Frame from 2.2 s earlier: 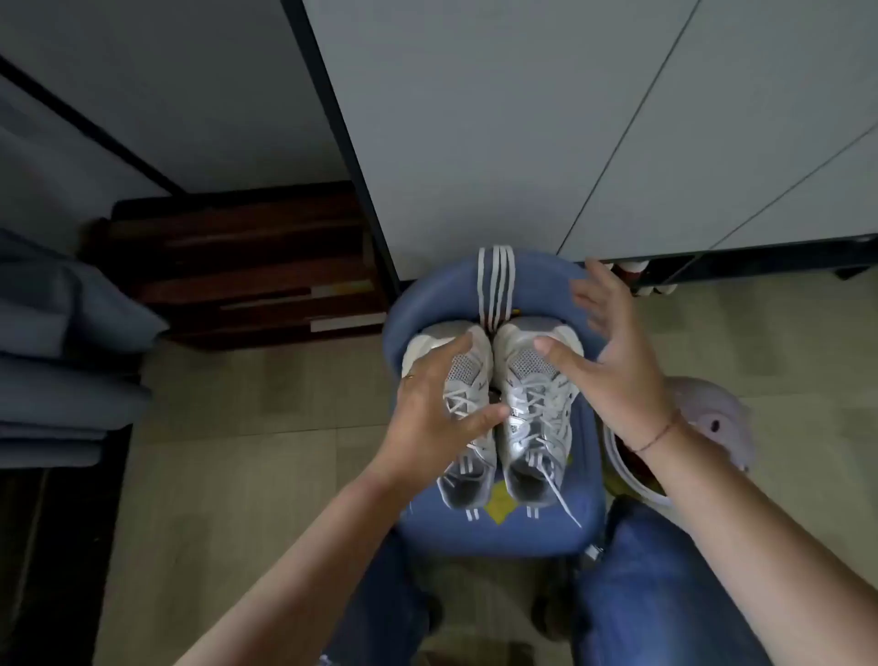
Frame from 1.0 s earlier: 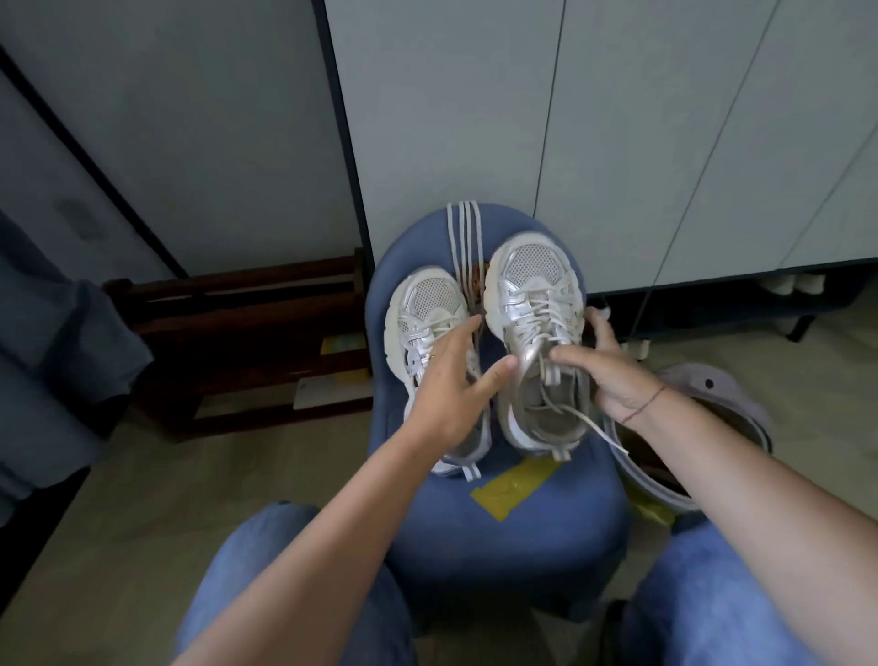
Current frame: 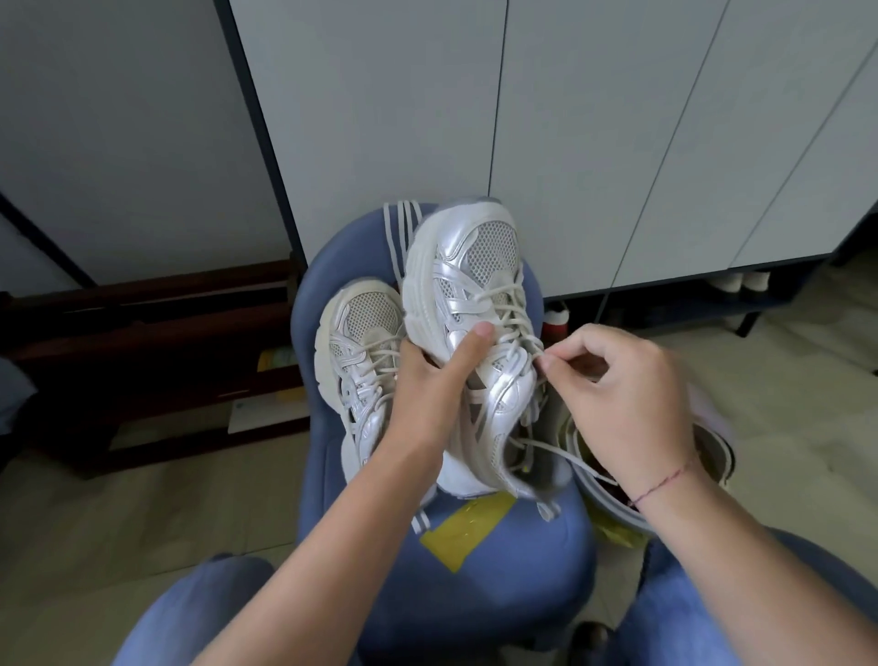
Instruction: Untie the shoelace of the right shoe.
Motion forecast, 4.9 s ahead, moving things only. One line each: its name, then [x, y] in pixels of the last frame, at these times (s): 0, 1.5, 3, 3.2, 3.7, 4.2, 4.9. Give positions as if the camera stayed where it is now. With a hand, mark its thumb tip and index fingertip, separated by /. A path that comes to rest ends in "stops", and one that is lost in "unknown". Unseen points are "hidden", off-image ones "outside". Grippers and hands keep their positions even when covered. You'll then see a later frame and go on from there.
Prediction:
white and silver sneaker: [480, 346] [476, 357] [482, 372] [480, 373] [487, 366] [500, 375] [485, 370]
white shoelace: [519, 336] [525, 345] [531, 349] [529, 339] [523, 346] [537, 358] [529, 355]
left hand: [494, 327]/[459, 310] [472, 317]/[460, 320] [474, 324]/[474, 342] [467, 329]/[482, 342] [490, 325]/[463, 326] [510, 335]/[491, 333] [487, 329]/[475, 323]
right hand: [542, 352]/[546, 364] [560, 315]/[566, 338] [570, 325]/[565, 345] [638, 298]/[624, 312] [516, 380]/[515, 358] [517, 400]/[541, 405] [545, 315]/[571, 360]

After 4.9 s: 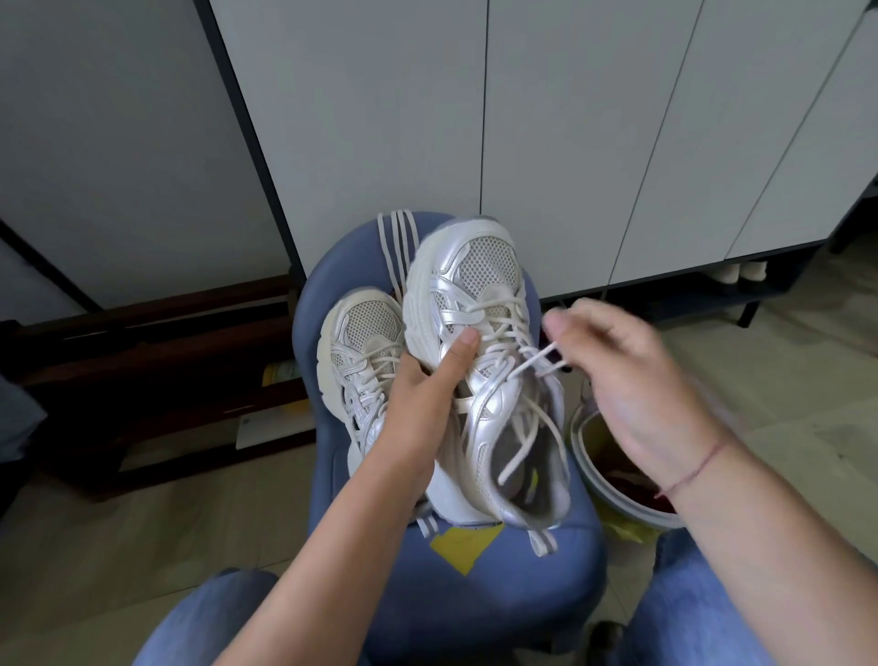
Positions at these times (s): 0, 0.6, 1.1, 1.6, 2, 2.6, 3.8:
left hand: [482, 331]/[471, 327] [487, 323]/[469, 324] [491, 326]/[472, 326] [485, 339]/[471, 338] [491, 323]/[466, 327] [489, 321]/[465, 327] [468, 311]/[443, 319]
right hand: [536, 314]/[564, 357] [552, 306]/[577, 357] [512, 346]/[546, 374] [504, 367]/[537, 374] [586, 285]/[594, 325] [578, 300]/[587, 337] [533, 326]/[538, 339]

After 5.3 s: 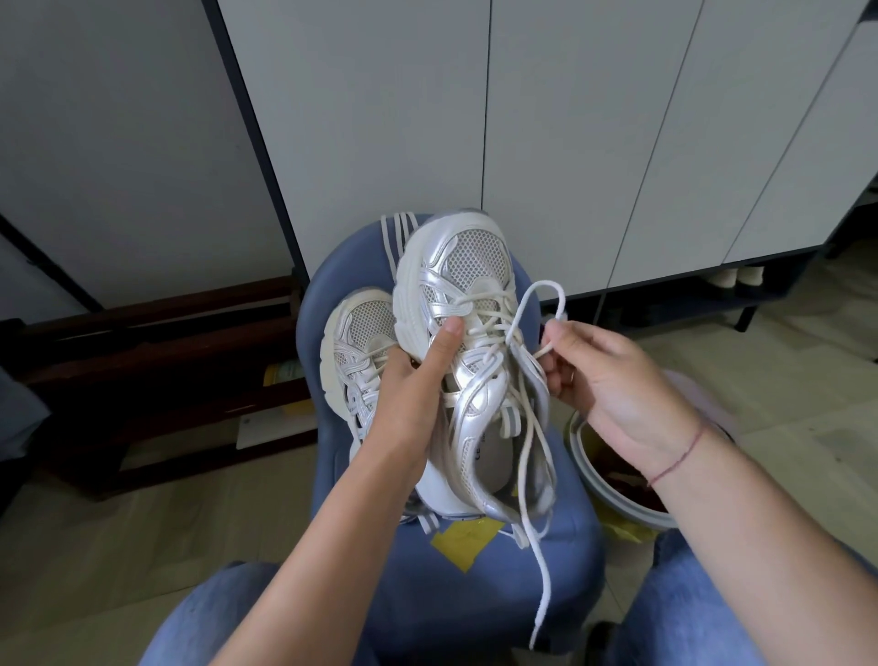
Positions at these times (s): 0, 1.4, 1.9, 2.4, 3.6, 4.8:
white and silver sneaker: [472, 365] [466, 363] [467, 363] [464, 365] [486, 386] [478, 386]
white shoelace: [520, 349] [517, 344] [517, 345] [505, 343] [502, 362] [502, 359]
left hand: [466, 314]/[449, 322] [461, 313]/[445, 321] [461, 318]/[444, 317] [463, 314]/[446, 319] [492, 328]/[490, 348] [483, 330]/[483, 341]
right hand: [544, 324]/[544, 344] [597, 303]/[594, 313] [575, 316]/[561, 326] [525, 342]/[531, 357] [509, 371]/[517, 375] [490, 370]/[510, 373]

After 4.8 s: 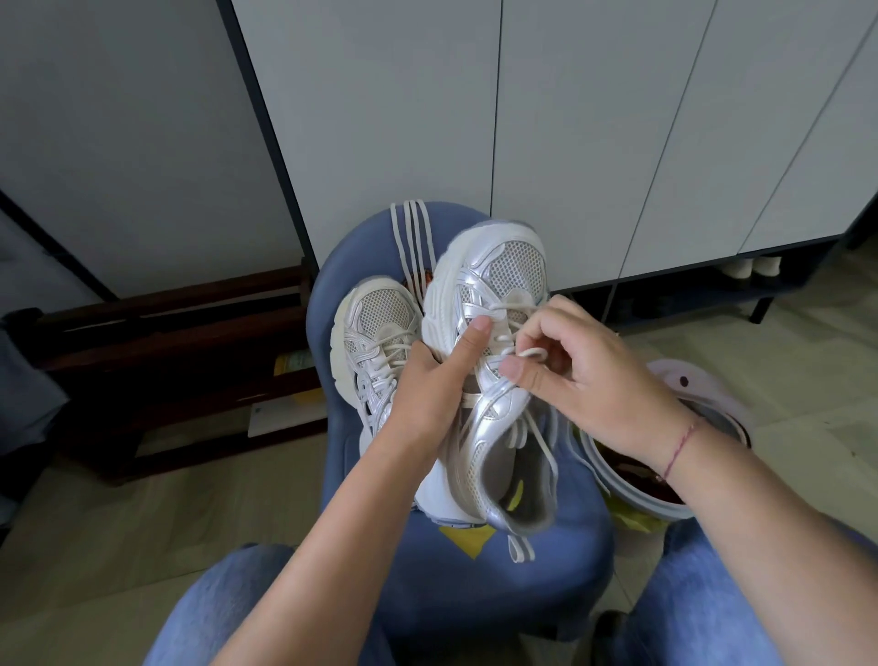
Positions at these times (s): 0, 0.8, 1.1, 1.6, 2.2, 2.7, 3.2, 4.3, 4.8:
white and silver sneaker: [488, 373] [489, 365] [486, 371] [484, 368] [489, 373] [489, 374] [488, 367] [479, 354] [476, 356]
left hand: [494, 317]/[493, 329] [491, 306]/[472, 327] [494, 312]/[472, 334] [488, 312]/[467, 344] [494, 317]/[464, 340] [495, 315]/[463, 334] [491, 306]/[472, 325] [471, 303]/[469, 304] [470, 298]/[463, 296]
right hand: [501, 356]/[521, 360] [543, 307]/[567, 341] [505, 344]/[532, 360] [511, 340]/[532, 358] [506, 338]/[532, 359] [535, 329]/[541, 354] [581, 290]/[591, 315] [578, 313]/[581, 337] [529, 329]/[523, 347]

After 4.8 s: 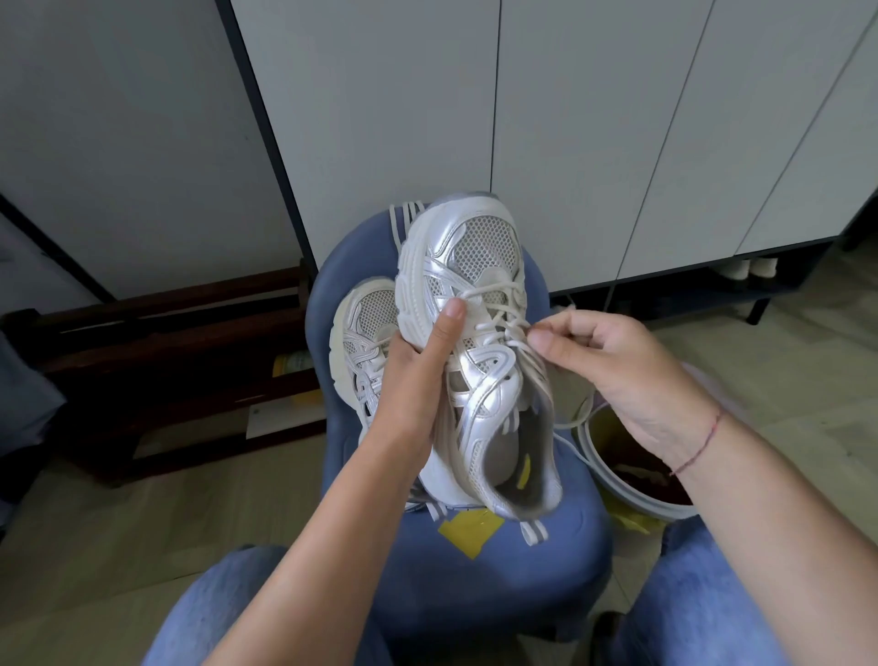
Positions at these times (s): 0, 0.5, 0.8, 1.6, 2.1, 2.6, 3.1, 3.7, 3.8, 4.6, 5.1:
white and silver sneaker: [475, 357] [479, 356] [475, 355] [513, 383] [492, 382] [482, 377] [477, 371] stops
white shoelace: [513, 330] [514, 334] [515, 334] [529, 317] [513, 334] [518, 337] [509, 333] [516, 331] [514, 330] [515, 324] [521, 321]
left hand: [469, 298]/[462, 297] [479, 303]/[468, 293] [474, 301]/[468, 294] [473, 318]/[511, 317] [498, 315]/[456, 326] [486, 314]/[445, 312] [470, 313]/[434, 307] stops
right hand: [528, 329]/[522, 347] [524, 347]/[519, 343] [520, 330]/[520, 344] [558, 299]/[558, 321] [533, 316]/[530, 332] [537, 340]/[533, 318] [526, 337]/[519, 339] [539, 316]/[515, 334] [532, 329]/[519, 334] [526, 326]/[526, 350] [529, 324]/[514, 337]

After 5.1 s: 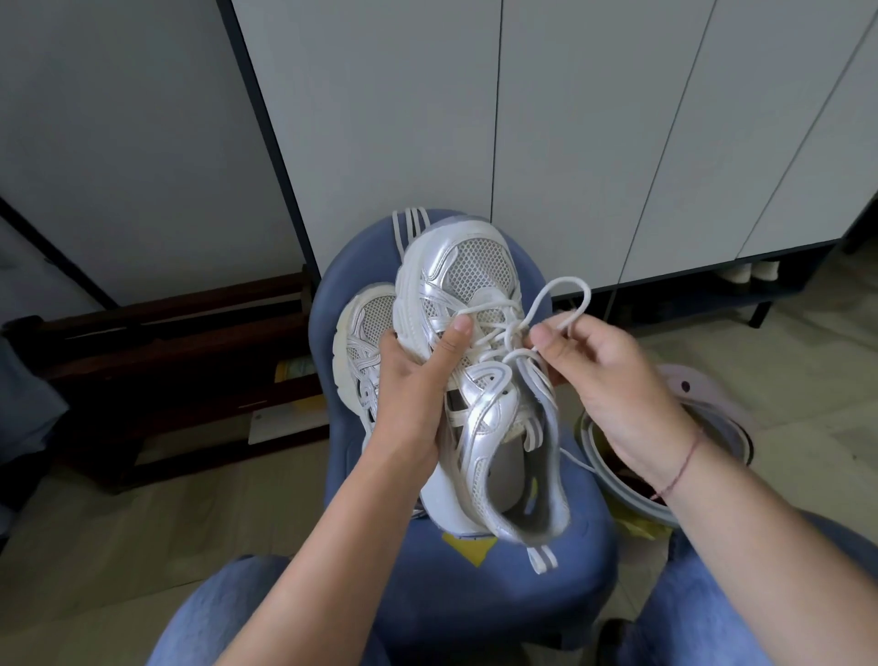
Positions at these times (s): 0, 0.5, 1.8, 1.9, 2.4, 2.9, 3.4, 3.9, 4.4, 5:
white shoelace: [525, 327] [534, 335] [533, 331] [531, 334] [518, 327] [520, 333] [525, 331] [511, 332] [495, 332] [489, 354]
left hand: [476, 321]/[434, 310] [486, 319]/[445, 310] [477, 320]/[447, 315] [476, 320]/[448, 316] [470, 319]/[445, 315] [471, 317]/[445, 313] [474, 316]/[448, 314] [462, 316]/[443, 310] [461, 305]/[433, 309] [484, 313]/[440, 333]
right hand: [534, 330]/[519, 342] [626, 272]/[619, 296] [534, 327]/[529, 348] [544, 317]/[535, 351] [518, 336]/[523, 347] [584, 304]/[586, 331] [550, 319]/[535, 337] [554, 308]/[544, 336] [519, 318]/[503, 347] [475, 380]/[511, 380]

